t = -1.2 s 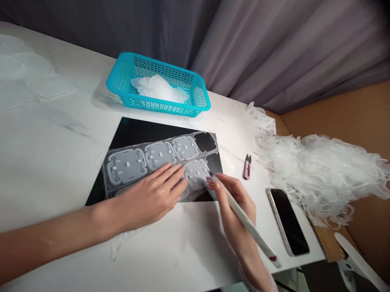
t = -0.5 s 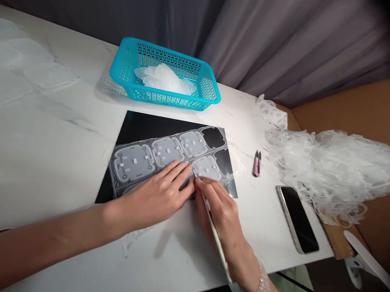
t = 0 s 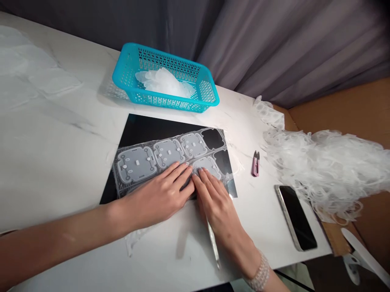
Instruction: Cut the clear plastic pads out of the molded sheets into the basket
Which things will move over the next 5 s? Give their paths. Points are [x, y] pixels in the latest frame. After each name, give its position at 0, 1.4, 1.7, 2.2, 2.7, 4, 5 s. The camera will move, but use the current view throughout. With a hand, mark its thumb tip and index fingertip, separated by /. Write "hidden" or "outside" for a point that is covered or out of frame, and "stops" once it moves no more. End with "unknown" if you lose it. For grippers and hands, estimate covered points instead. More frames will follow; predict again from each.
white craft knife: [210, 231] [292, 230] [280, 218] [275, 217] [297, 254] [260, 158] [255, 133]
clear molded plastic sheet: [172, 167] [163, 166] [163, 166] [163, 166] [163, 166] [173, 168] [171, 170]
clear plastic pad: [207, 168] [201, 187] [201, 190] [201, 192] [221, 182] hidden hidden
left hand: [184, 193]/[191, 182] [183, 152]/[208, 177] [183, 155]/[210, 179] [186, 157]/[210, 182] [190, 166]/[208, 183] [186, 162]/[194, 149] [185, 167]/[188, 151]
right hand: [201, 191]/[190, 176] [258, 184]/[249, 198] [234, 186]/[248, 202] [224, 189]/[247, 199] [235, 195]/[261, 221] [246, 146]/[257, 151] [239, 117]/[232, 121]

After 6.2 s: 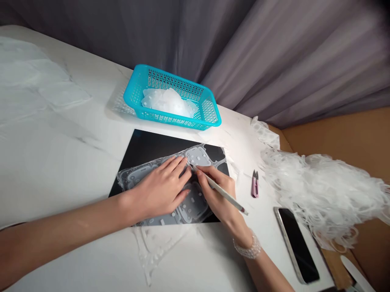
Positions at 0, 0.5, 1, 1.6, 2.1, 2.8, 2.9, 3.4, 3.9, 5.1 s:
white craft knife: [219, 189] [206, 197] [203, 199] [292, 179] [287, 213] [234, 178] [234, 182] [248, 183] [250, 182] [254, 226]
clear molded plastic sheet: [172, 187] [171, 187] [172, 186] [179, 189] [179, 201] [179, 201] [179, 201] [179, 201] [179, 201] [179, 189]
clear plastic pad: [197, 157] [197, 157] [197, 157] [242, 161] [187, 177] [187, 168] [187, 166] [186, 164] [193, 163] hidden
left hand: [188, 187]/[189, 169] [188, 188]/[189, 168] [187, 188]/[188, 167] [193, 180]/[194, 164] [203, 176]/[203, 178] [202, 167]/[202, 165] [199, 163]/[200, 159] [187, 148]/[202, 153] [183, 144]/[200, 151] [179, 218]/[188, 198]
right hand: [199, 171]/[195, 171] [196, 174]/[189, 178] [192, 172]/[181, 162] [272, 160]/[274, 156] [271, 180]/[230, 177] [208, 164]/[227, 173] [214, 163]/[229, 172] [216, 165]/[234, 176] [218, 164]/[238, 173] [225, 198]/[221, 188]

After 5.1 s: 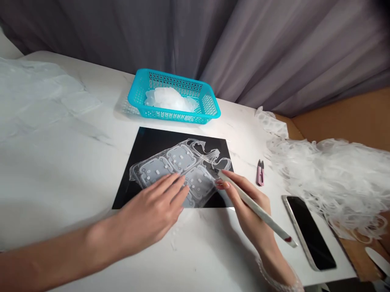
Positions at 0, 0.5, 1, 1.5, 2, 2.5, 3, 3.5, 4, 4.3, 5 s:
white craft knife: [253, 205] [218, 242] [210, 265] [215, 244] [228, 234] [217, 253] [268, 230] [263, 191] [278, 200] [264, 204] [249, 200]
clear molded plastic sheet: [180, 174] [177, 175] [178, 175] [178, 172] [181, 175] [181, 176] [187, 180] [185, 178] [187, 178] [187, 178] [179, 182]
left hand: [182, 201]/[190, 184] [180, 213]/[187, 194] [179, 213]/[187, 193] [179, 213]/[186, 192] [179, 217]/[189, 193] [179, 212]/[188, 190] [172, 196]/[180, 175] [166, 192]/[177, 174] [164, 190]/[177, 173] [165, 192]/[177, 173] [171, 197]/[168, 187]
right hand: [224, 182]/[221, 174] [196, 206]/[186, 195] [199, 217]/[189, 203] [199, 205]/[185, 189] [207, 202]/[192, 187] [205, 214]/[189, 196] [250, 200]/[214, 187] [233, 169]/[228, 163] [251, 170]/[242, 169] [238, 176]/[229, 176] [219, 175]/[216, 170]

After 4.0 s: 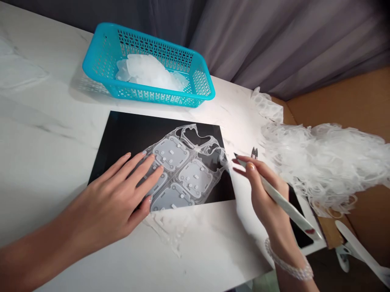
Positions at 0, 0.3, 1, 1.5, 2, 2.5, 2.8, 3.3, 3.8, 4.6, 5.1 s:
white craft knife: [277, 197] [262, 202] [245, 199] [227, 142] [231, 134] [239, 232] [213, 226] [204, 237] [193, 223] [299, 186] [311, 279]
clear molded plastic sheet: [174, 174] [174, 175] [165, 181] [170, 177] [186, 164] [182, 174] [178, 171] [177, 171] [181, 166] [180, 173] [180, 173]
clear plastic pad: [196, 178] [196, 178] [196, 178] [196, 178] [196, 178] [196, 178] [196, 178] [196, 178] [196, 178] [232, 162] [169, 195]
left hand: [147, 191]/[162, 168] [147, 192]/[163, 169] [154, 202]/[151, 187] [166, 188]/[179, 171] [198, 163]/[187, 140] [174, 196]/[176, 174] [174, 199]/[175, 174] [174, 200]/[174, 174] [171, 199]/[171, 174] [186, 177]/[192, 163] [155, 150]/[192, 164]
right hand: [248, 163]/[237, 160] [234, 170]/[223, 169] [212, 170]/[209, 164] [205, 129]/[200, 131] [205, 111]/[198, 119] [208, 198]/[197, 187] [186, 190]/[172, 187] [184, 193]/[173, 186] [177, 183]/[163, 171] [276, 160]/[275, 149] [295, 207]/[202, 202]

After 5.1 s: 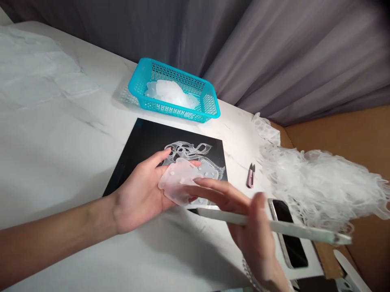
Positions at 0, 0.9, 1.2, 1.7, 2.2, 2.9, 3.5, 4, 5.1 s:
white craft knife: [268, 225] [285, 220] [274, 233] [275, 236] [282, 236] [278, 230] [272, 236] [295, 225] [298, 249]
clear plastic pad: [180, 182] [180, 189] [184, 189] [189, 194] [196, 199] [199, 201] [208, 175] [182, 190] hidden
left hand: [174, 148]/[198, 165] [171, 148]/[199, 168] [195, 175]/[204, 177] [196, 177]/[207, 182] [200, 222]/[212, 184] [188, 207]/[188, 212] [184, 165]/[196, 177] [170, 153]/[196, 174] [195, 128]/[203, 101]
right hand: [264, 187]/[206, 185] [227, 181]/[244, 200] [209, 195]/[242, 213] [215, 200]/[249, 225] [214, 198]/[245, 216] [219, 191]/[247, 207] [223, 202]/[252, 230] [290, 209]/[282, 219] [273, 202]/[265, 193]

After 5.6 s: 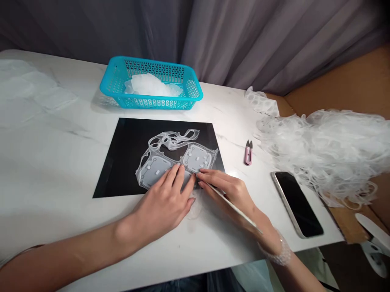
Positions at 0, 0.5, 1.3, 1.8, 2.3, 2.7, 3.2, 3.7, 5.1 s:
white craft knife: [230, 204] [229, 214] [302, 144] [296, 162] [289, 173] [301, 180] [268, 195] [251, 191] [267, 166]
clear molded plastic sheet: [177, 162] [176, 162] [181, 163] [169, 165] [178, 163] [178, 163] [178, 163] [178, 163] [180, 151]
clear plastic pad: [198, 158] [198, 158] [254, 136] [240, 149] [178, 173] [179, 175] [181, 180] [186, 170] hidden
left hand: [191, 195]/[193, 174] [191, 196]/[193, 173] [191, 194]/[191, 172] [192, 167]/[194, 174] [166, 136]/[199, 153] [167, 135]/[201, 154] [165, 138]/[204, 158] [183, 150]/[196, 156] [184, 175]/[188, 159]
right hand: [202, 183]/[192, 177] [204, 184]/[193, 186] [271, 136]/[273, 133] [273, 143]/[271, 135] [318, 142]/[244, 149] [301, 144]/[260, 171] [216, 155]/[242, 173] [206, 162]/[232, 173] [243, 140]/[233, 143]

